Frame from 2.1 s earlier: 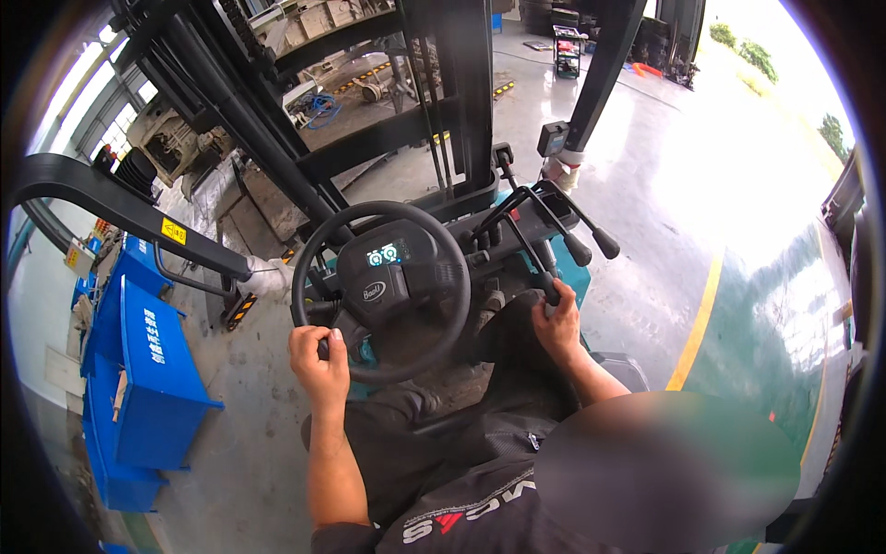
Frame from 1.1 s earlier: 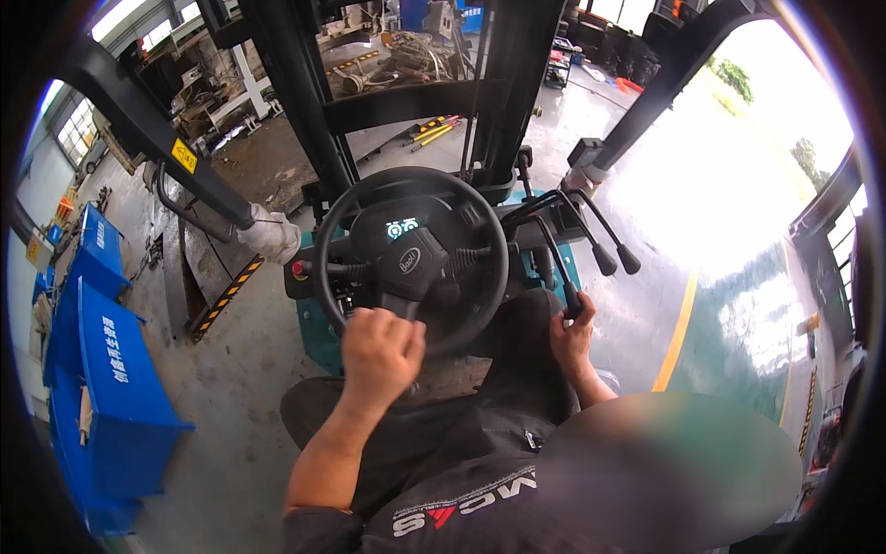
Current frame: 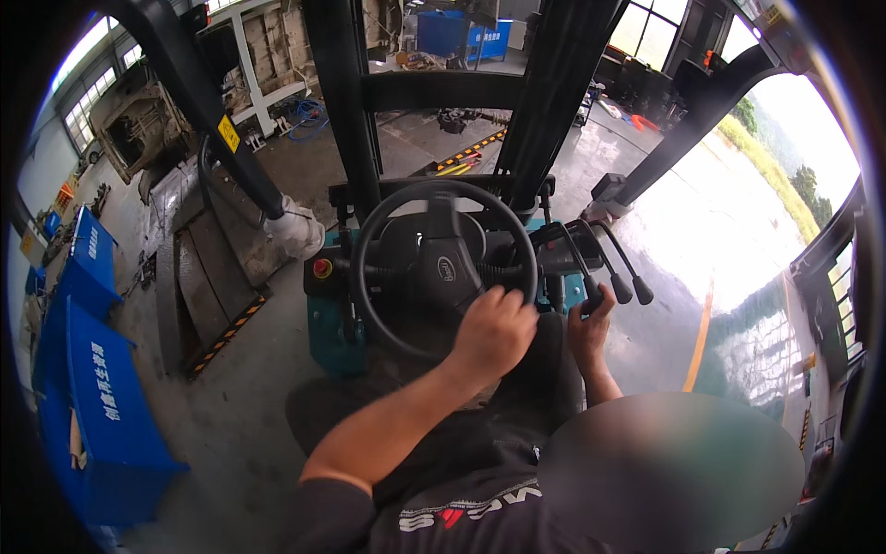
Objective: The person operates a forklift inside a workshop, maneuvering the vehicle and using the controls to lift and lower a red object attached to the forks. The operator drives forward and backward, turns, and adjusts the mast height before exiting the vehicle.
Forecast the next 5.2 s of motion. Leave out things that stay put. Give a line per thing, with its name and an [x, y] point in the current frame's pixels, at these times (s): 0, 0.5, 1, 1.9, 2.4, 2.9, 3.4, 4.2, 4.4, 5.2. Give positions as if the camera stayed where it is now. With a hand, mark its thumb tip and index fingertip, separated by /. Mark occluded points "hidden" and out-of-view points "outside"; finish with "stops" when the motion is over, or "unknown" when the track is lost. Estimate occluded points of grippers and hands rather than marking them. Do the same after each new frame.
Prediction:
black steering wheel: [443, 270] [435, 254] [424, 248] [424, 248] [417, 234] stops
black lift control lever: [591, 291] [581, 279] [576, 275] [565, 227] [555, 207] [556, 200] [558, 201] [569, 244] stops
black tilt control lever: [620, 288] [620, 288] [620, 288] [620, 288] [620, 288] [620, 288] [620, 288] [611, 275] [612, 273] [605, 251]
black forward/reverse lever: [378, 276] [378, 276] [378, 276] [357, 236] [358, 227] stops
left hand: [528, 315]/[520, 319] [386, 220]/[374, 219] [340, 294]/[334, 267] [321, 257]/[334, 232] [371, 266]/[377, 276] [405, 280]/[402, 278] [403, 281]/[403, 281] [403, 283]/[403, 281] [405, 283]/[404, 278] [414, 287]/[412, 283]
right hand: [580, 305]/[601, 286] [572, 292]/[589, 270] [569, 291]/[587, 270] [555, 243]/[576, 222] [546, 223]/[570, 197] [546, 219]/[569, 190] [550, 221]/[573, 192] [575, 259]/[588, 240] [573, 258]/[587, 239] [565, 215]/[577, 188]

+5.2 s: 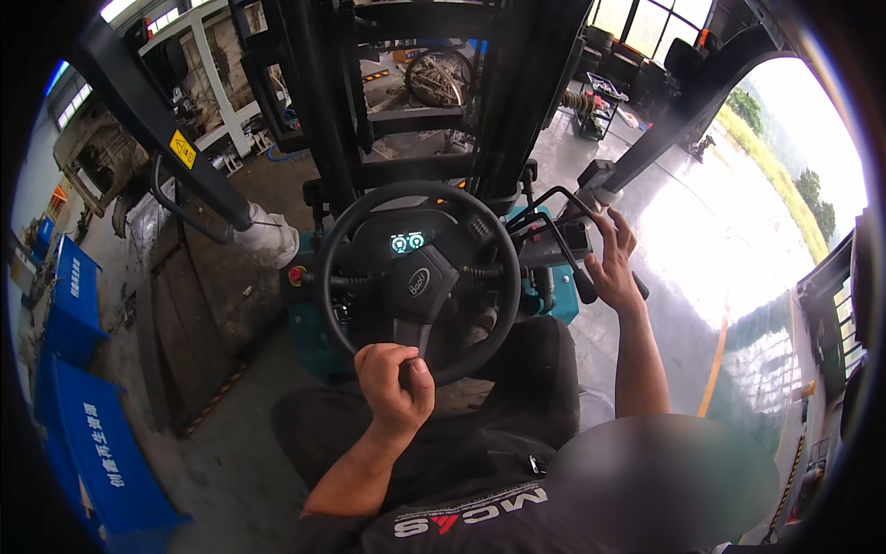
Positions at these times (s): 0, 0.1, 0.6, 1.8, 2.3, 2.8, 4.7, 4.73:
black lift control lever: [584, 288] [584, 288] [584, 288] [584, 288] [584, 288] [584, 288] [581, 271] [581, 273]
black tilt control lever: [611, 263] [610, 265] [610, 265] [611, 270] [610, 270] [613, 277] [608, 290] [608, 290]
black forward/reverse lever: [346, 284] [346, 284] [346, 284] [346, 284] [346, 284] [346, 284] [325, 297] [324, 298]
left hand: [416, 360]/[414, 355] [417, 361]/[413, 354] [419, 360]/[415, 353] [424, 363]/[415, 353] [423, 361]/[415, 352] [425, 362]/[416, 350] [296, 284]/[304, 278] [298, 290]/[304, 283]
right hand: [582, 255]/[593, 217] [581, 254]/[593, 218] [576, 256]/[591, 221] [574, 263]/[592, 228] [573, 264]/[592, 228] [580, 269]/[599, 242] [549, 293]/[571, 247] [549, 293]/[572, 248]

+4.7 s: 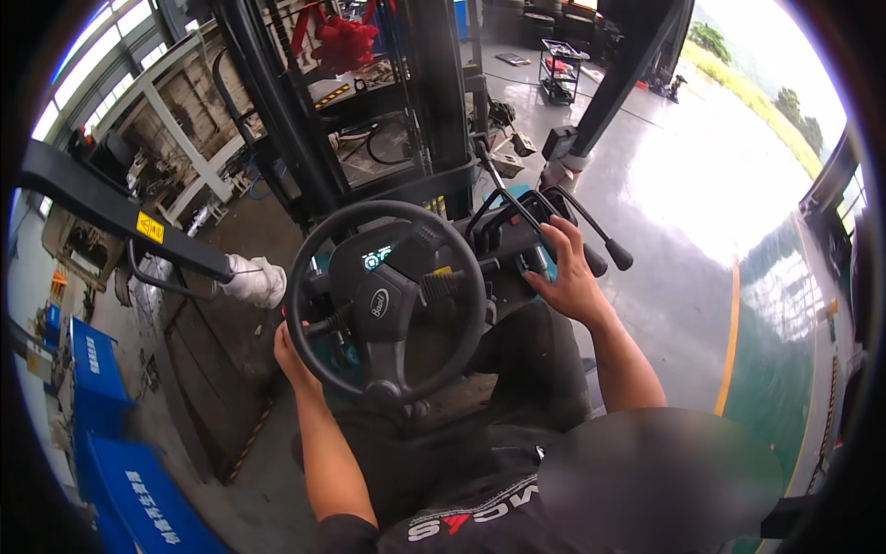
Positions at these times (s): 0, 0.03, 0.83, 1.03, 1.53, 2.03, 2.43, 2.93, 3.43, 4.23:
black lift control lever: [555, 249] [556, 251] [562, 304] stops
left hand: [286, 323]/[292, 314] [289, 328]/[293, 319] [290, 366]/[277, 341] [367, 388]/[369, 353] [399, 400]/[383, 371] stops
right hand: [529, 278]/[541, 226] [530, 279]/[542, 227] [550, 333]/[559, 313] [547, 330]/[557, 310] [549, 324]/[559, 308] stops

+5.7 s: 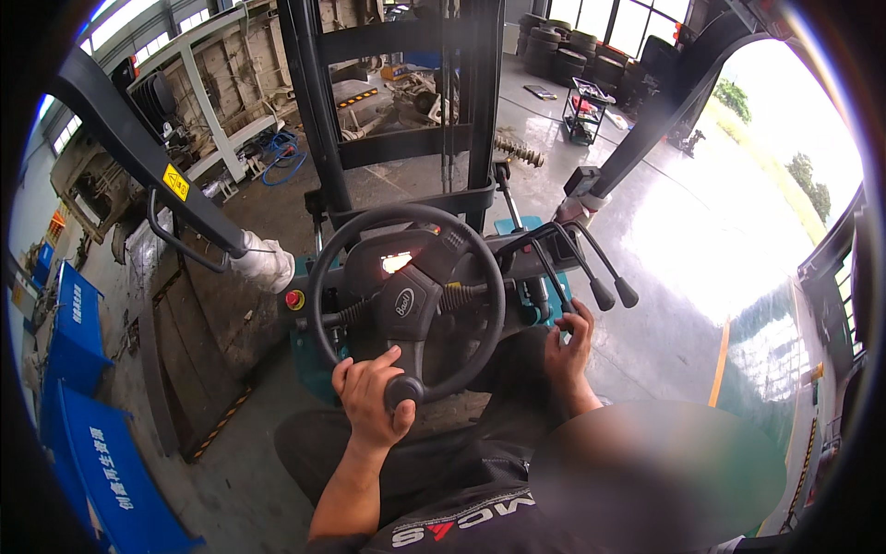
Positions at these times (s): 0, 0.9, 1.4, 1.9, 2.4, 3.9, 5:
black tilt control lever: [601, 294] [601, 294] [601, 294] [601, 294] [601, 274] [604, 289] [604, 292]
black forward/reverse lever: [334, 319] [334, 319] [315, 328] [316, 347] [319, 346] [314, 344] [310, 346]
left hand: [414, 400]/[398, 378] [398, 405]/[390, 374] [308, 323]/[317, 322] [318, 348]/[314, 333] [321, 347]/[319, 333] [314, 344]/[314, 331] [310, 350]/[305, 332]
right hand: [558, 328]/[566, 316] [560, 318]/[568, 308] [569, 304]/[576, 295] [579, 310]/[585, 292] [600, 266]/[608, 239] [590, 282]/[588, 277] [587, 287]/[586, 281]

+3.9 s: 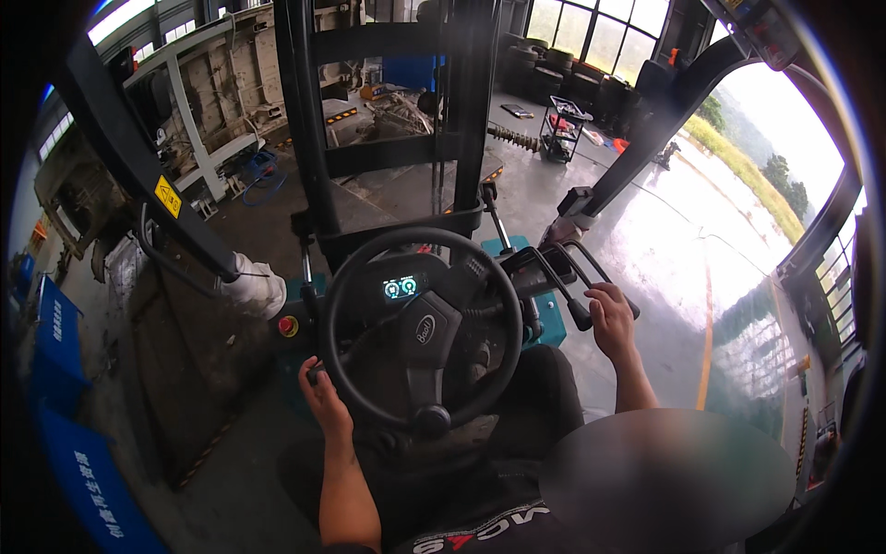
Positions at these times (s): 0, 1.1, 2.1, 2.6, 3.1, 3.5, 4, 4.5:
black tilt control lever: [606, 305] [607, 307] [607, 307] [605, 308] [606, 304] [608, 300] [613, 293] [618, 286]
black forward/reverse lever: [316, 373] [311, 375] [346, 342] stops
left hand: [315, 372]/[314, 359] [312, 379]/[304, 360] [370, 447]/[354, 401] [382, 407]/[382, 400] [429, 244]/[410, 219] [537, 354]/[522, 332] [514, 412]/[504, 390] [281, 384]/[261, 361]

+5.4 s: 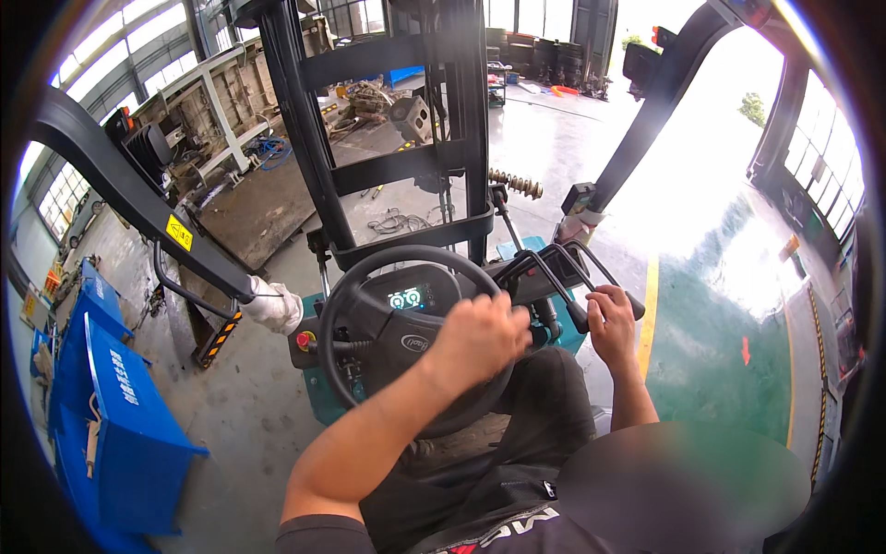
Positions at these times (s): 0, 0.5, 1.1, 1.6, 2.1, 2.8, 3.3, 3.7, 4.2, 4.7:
black tilt control lever: [609, 307] [610, 309] [609, 308] [605, 308] [601, 314] [600, 317] [599, 318] [600, 323] [600, 321] [588, 320]
black forward/reverse lever: [343, 346] [343, 346] [343, 346] [343, 346] [343, 346] [343, 346] [343, 346] [343, 346] [343, 346] [295, 330]
left hand: [525, 339]/[509, 328] [360, 292]/[348, 293] [359, 352]/[349, 353] [463, 256]/[449, 251] [482, 407]/[475, 405] [430, 408]/[423, 409] [415, 409]/[411, 410] [418, 413]/[411, 413] [362, 402]/[357, 374] [286, 329]/[279, 314]
right hand: [593, 305]/[590, 300] [595, 305]/[593, 299] [586, 308]/[589, 300] [577, 311]/[585, 300] [570, 315]/[580, 305] [572, 317]/[580, 307] [569, 317]/[580, 305] [571, 321]/[582, 307] [568, 321]/[581, 307] [548, 326]/[567, 306]

